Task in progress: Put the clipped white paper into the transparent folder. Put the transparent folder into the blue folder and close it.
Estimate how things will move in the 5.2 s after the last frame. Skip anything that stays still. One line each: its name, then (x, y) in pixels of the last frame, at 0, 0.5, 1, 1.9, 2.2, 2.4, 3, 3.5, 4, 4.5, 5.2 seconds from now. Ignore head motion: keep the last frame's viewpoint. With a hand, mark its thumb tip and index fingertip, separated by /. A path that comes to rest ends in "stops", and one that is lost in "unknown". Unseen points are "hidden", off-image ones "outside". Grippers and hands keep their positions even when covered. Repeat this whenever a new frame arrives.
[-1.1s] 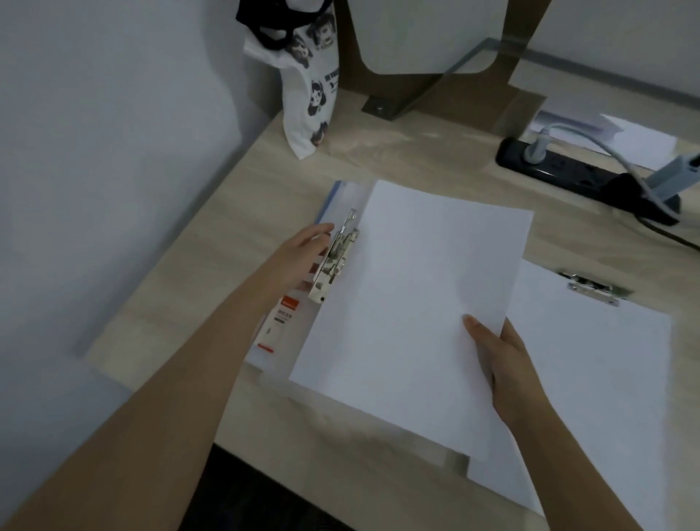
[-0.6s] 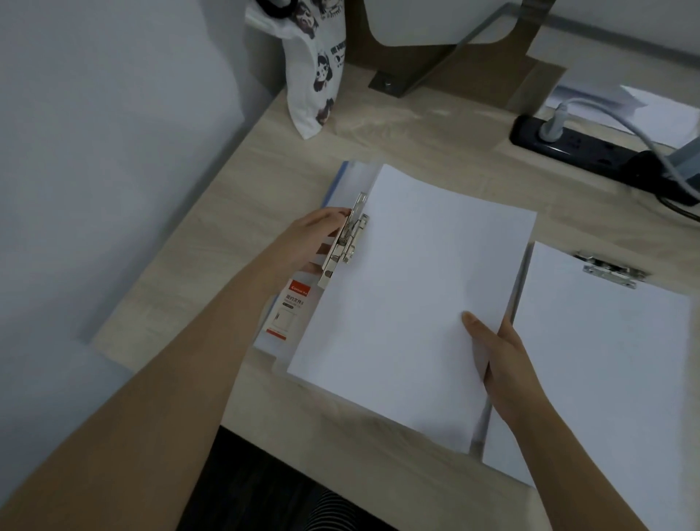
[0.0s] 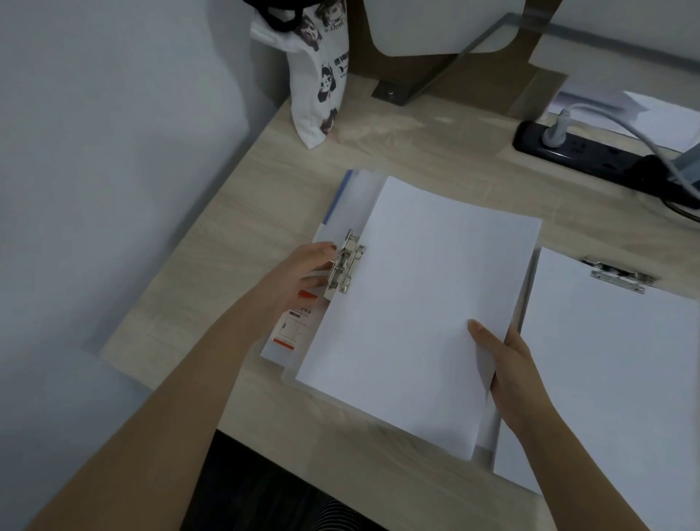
transparent folder with metal clips: (498, 339) (498, 339) (506, 342) (693, 394) outside (648, 399) (603, 374) stops
transparent folder with red label: (317, 268) (317, 268) (317, 268) (317, 268) (317, 268) (317, 268) (317, 268) (409, 305) (488, 271) (601, 341) (558, 349)
blue folder: (338, 196) (338, 196) (338, 196) (338, 196) (338, 196) (338, 196) (338, 196) (338, 196) (338, 196) (366, 294) (433, 204)
stack of white paper: (422, 307) (422, 311) (421, 314) (651, 347) hidden hidden hidden hidden hidden hidden hidden
left hand: (342, 254)/(342, 246) (347, 253)/(335, 277) (337, 295)/(336, 294) (632, 329)/(633, 338) (658, 389)/(673, 373) (579, 388)/(553, 344) (373, 300)/(320, 265) (329, 277)/(300, 296) (339, 263)/(344, 287) (356, 292)/(292, 274) (365, 157)/(370, 179)
right hand: (471, 322)/(471, 308) (471, 321)/(469, 304) (473, 321)/(471, 306) outside/(583, 321) outside outside (570, 365)/(556, 327) (445, 335)/(460, 319) (530, 301)/(525, 283) (638, 382)/(647, 362) (622, 369)/(627, 365)

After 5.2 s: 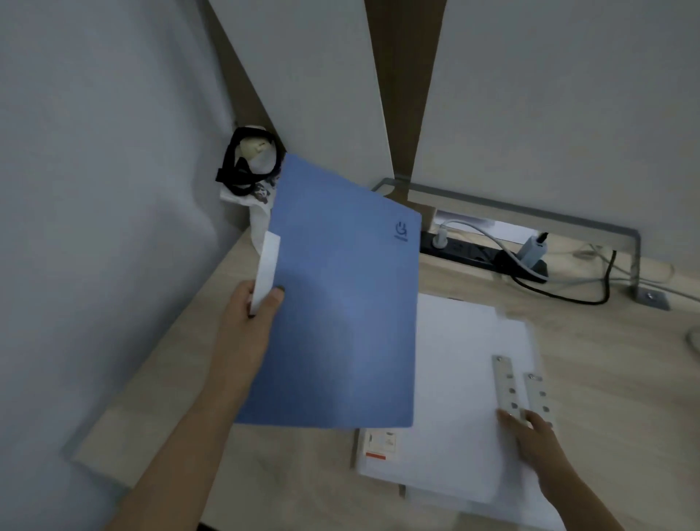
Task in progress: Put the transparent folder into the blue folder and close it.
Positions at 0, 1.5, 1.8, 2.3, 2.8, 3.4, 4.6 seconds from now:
transparent folder with metal clips: (476, 422) (476, 422) (490, 408) (501, 317) (496, 309) hidden hidden
transparent folder with red label: (443, 394) (485, 402) (489, 401) (505, 328) (493, 330) hidden hidden
blue folder: (339, 301) (493, 407) (497, 408) (494, 344) (476, 381) (392, 357) (322, 294)
left hand: (282, 283)/(285, 295) (447, 400)/(433, 393) (459, 375)/(430, 387) (423, 355)/(402, 323) (412, 394)/(380, 331) (334, 310)/(339, 315) (285, 259)/(277, 263)
right hand: (500, 407)/(511, 405) (542, 415)/(553, 425) (547, 406)/(548, 420) (526, 386)/(539, 355) (505, 401)/(544, 362) (445, 342)/(449, 348) (364, 276)/(385, 299)

